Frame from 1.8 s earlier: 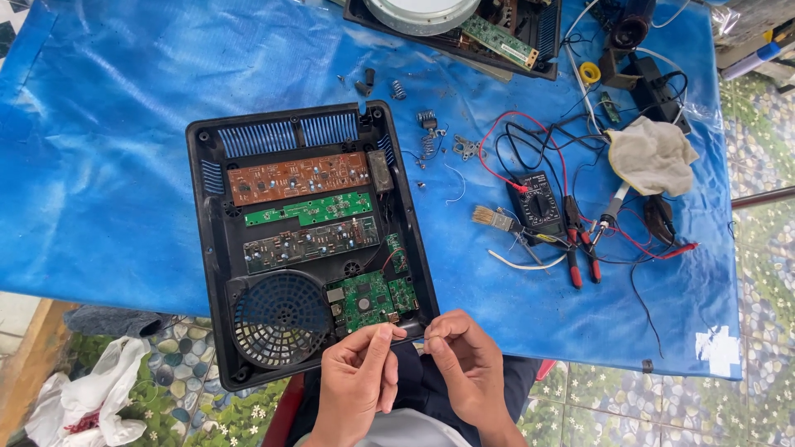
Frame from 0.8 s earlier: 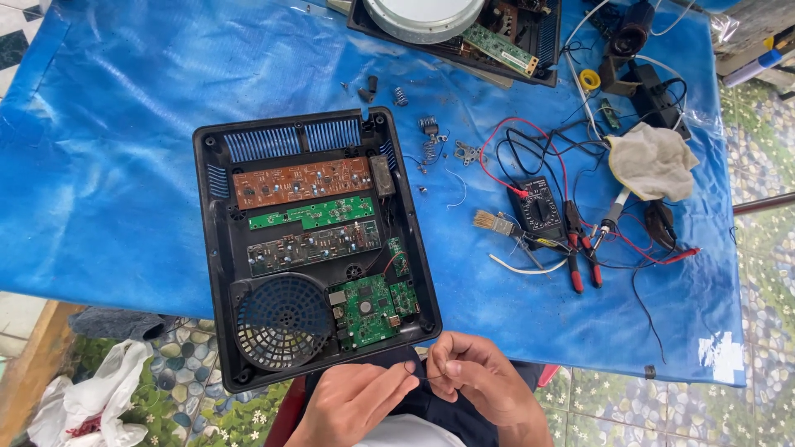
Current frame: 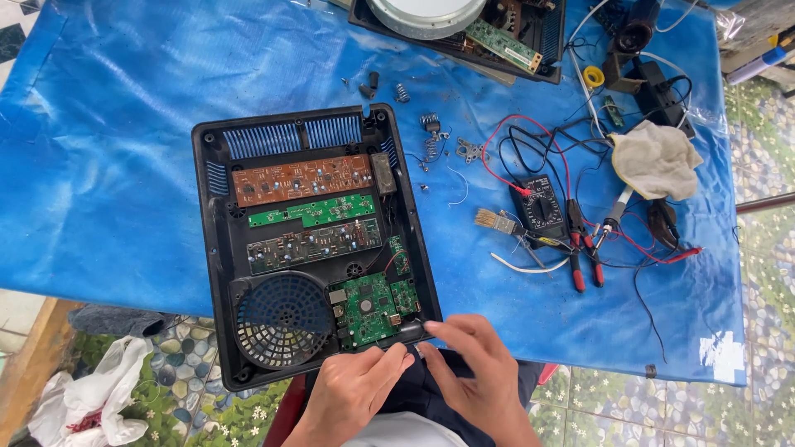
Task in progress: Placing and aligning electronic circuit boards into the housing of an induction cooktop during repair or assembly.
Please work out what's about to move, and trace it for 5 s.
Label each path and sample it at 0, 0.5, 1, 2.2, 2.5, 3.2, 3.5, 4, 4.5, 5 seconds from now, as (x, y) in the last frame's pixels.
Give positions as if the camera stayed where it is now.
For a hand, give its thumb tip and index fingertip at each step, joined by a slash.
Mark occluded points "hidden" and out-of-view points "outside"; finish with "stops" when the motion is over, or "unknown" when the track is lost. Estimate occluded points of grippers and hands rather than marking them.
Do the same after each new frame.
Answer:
short thin wire: (414, 345) (408, 298) (395, 293) (396, 297) stops
left hand: (408, 364)/(399, 357) (392, 310)/(381, 321) (373, 304)/(367, 310) (380, 307)/(372, 313) (380, 309)/(373, 311) (384, 310)/(377, 312) (385, 311)/(377, 314) stops
right hand: (426, 348)/(430, 325) (422, 301)/(420, 295) (415, 292)/(416, 294) (410, 290)/(413, 291) (411, 294)/(416, 292) (413, 289)/(413, 286) (412, 291)/(410, 285) (416, 288)/(405, 284) (412, 286)/(407, 288) (414, 290)/(422, 301)

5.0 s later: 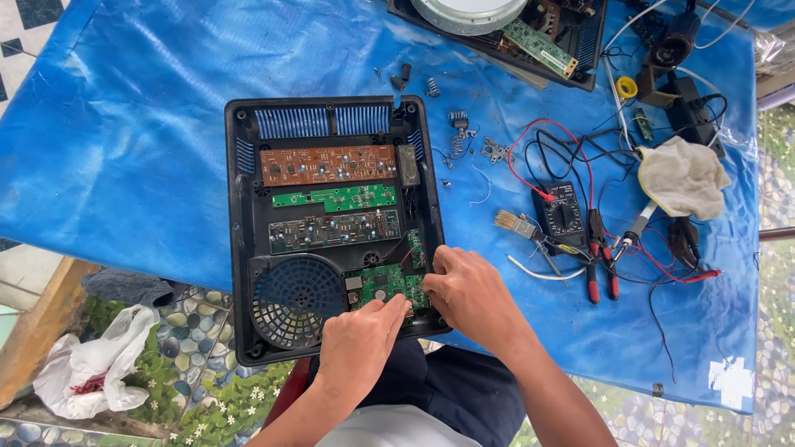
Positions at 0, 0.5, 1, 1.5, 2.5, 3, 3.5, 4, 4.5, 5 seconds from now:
left hand: (407, 308)/(396, 311) (404, 311)/(400, 301) (403, 310)/(398, 303) (380, 307)/(377, 304) (259, 259)/(224, 235) (259, 262)/(223, 234) stops
right hand: (432, 286)/(440, 298) (405, 312)/(402, 298) (406, 306)/(408, 299) (417, 296)/(417, 293) (418, 291)/(419, 286) (428, 301)/(431, 303) (432, 300)/(437, 304) (424, 296)/(428, 298) (418, 290)/(422, 287) (418, 291)/(423, 288)

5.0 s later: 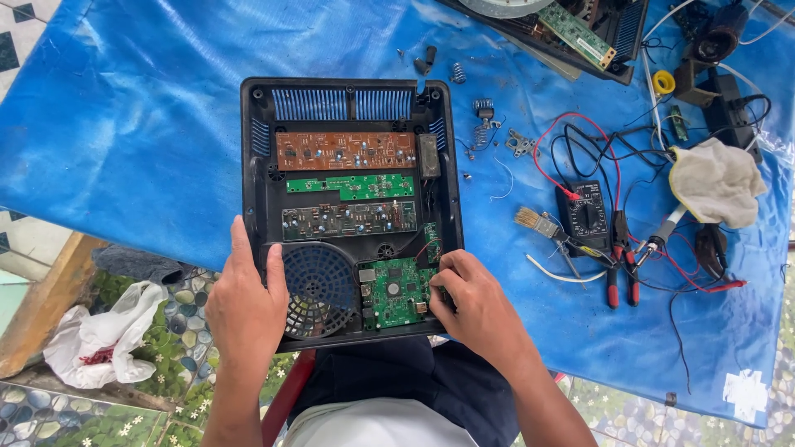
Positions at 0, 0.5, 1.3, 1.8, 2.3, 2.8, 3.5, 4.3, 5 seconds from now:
left hand: (276, 251)/(236, 219) (277, 250)/(235, 218) (279, 250)/(234, 218) (279, 252)/(234, 219) (277, 251)/(233, 219) (279, 252)/(234, 220) (279, 252)/(234, 220) (281, 253)/(234, 218) (189, 257)/(166, 237)
right hand: (433, 288)/(438, 285) (430, 293)/(435, 293) (433, 305)/(429, 266) (441, 299)/(428, 264) (432, 290)/(433, 283) (430, 289)/(433, 288) (436, 293)/(435, 271) (438, 301)/(431, 270) (579, 286)/(588, 271)

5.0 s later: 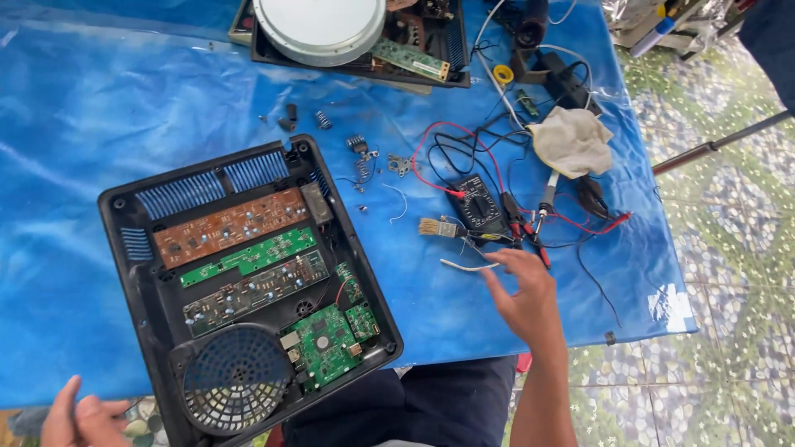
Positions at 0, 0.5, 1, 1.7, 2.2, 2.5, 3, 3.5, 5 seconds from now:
thin white wire: hidden hidden hidden hidden (500, 330) (473, 371) (426, 445) outside (428, 443)
left hand: (95, 392)/(65, 379) (329, 428)/(357, 405) (423, 375)/(403, 389) (424, 403)/(407, 416) (427, 431)/(438, 430) (449, 437)/(460, 440) (422, 421)/(412, 430) outside outside
right hand: (481, 273)/(485, 257) (491, 273)/(489, 262) (492, 280)/(490, 272) (469, 258)/(478, 256) (501, 344)/(501, 348) outside outside outside outside

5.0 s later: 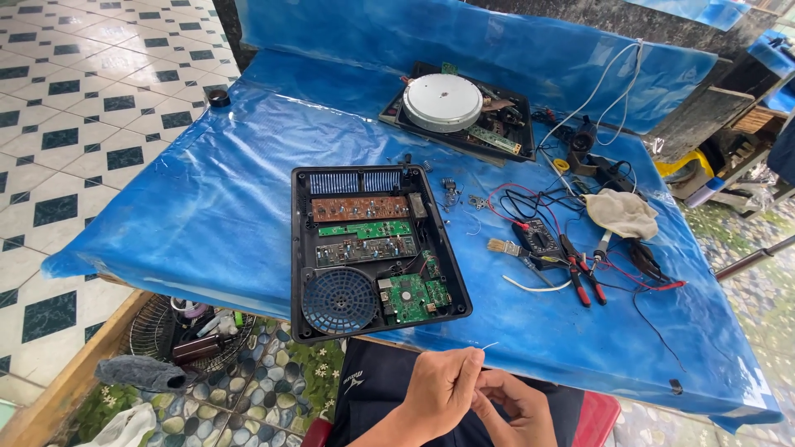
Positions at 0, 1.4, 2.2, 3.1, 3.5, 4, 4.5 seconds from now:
thin white wire: (488, 346) (505, 385) (508, 384) (525, 388) (572, 399) (492, 373) (500, 404)
left hand: (476, 353)/(463, 387) (500, 390)/(485, 410) (499, 386)/(477, 406) (510, 400)/(481, 412) (511, 403)/(483, 415) (489, 363)/(467, 383) (493, 371)/(471, 385)
right hand: (466, 391)/(462, 386) (520, 384)/(510, 379) (514, 389)/(509, 380) (558, 382)/(547, 378) (607, 378)/(599, 376) (492, 381)/(496, 372) (496, 379)/(499, 369)

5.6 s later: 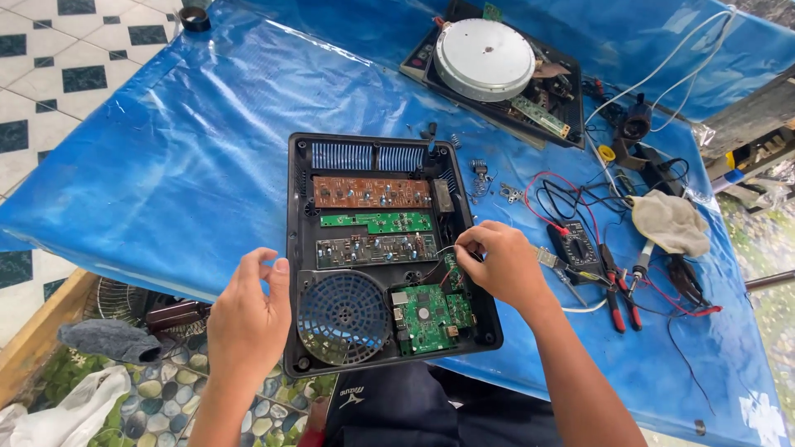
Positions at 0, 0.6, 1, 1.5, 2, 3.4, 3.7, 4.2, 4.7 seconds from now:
black cooktop housing with circuit boards: (389, 248) (387, 249) (387, 248) (389, 247) (401, 235) stops
left hand: (281, 265)/(274, 258) (287, 273)/(287, 264) (286, 276)/(284, 263) (287, 271)/(287, 258) (306, 246)/(308, 238) (313, 227)/(316, 230) stops

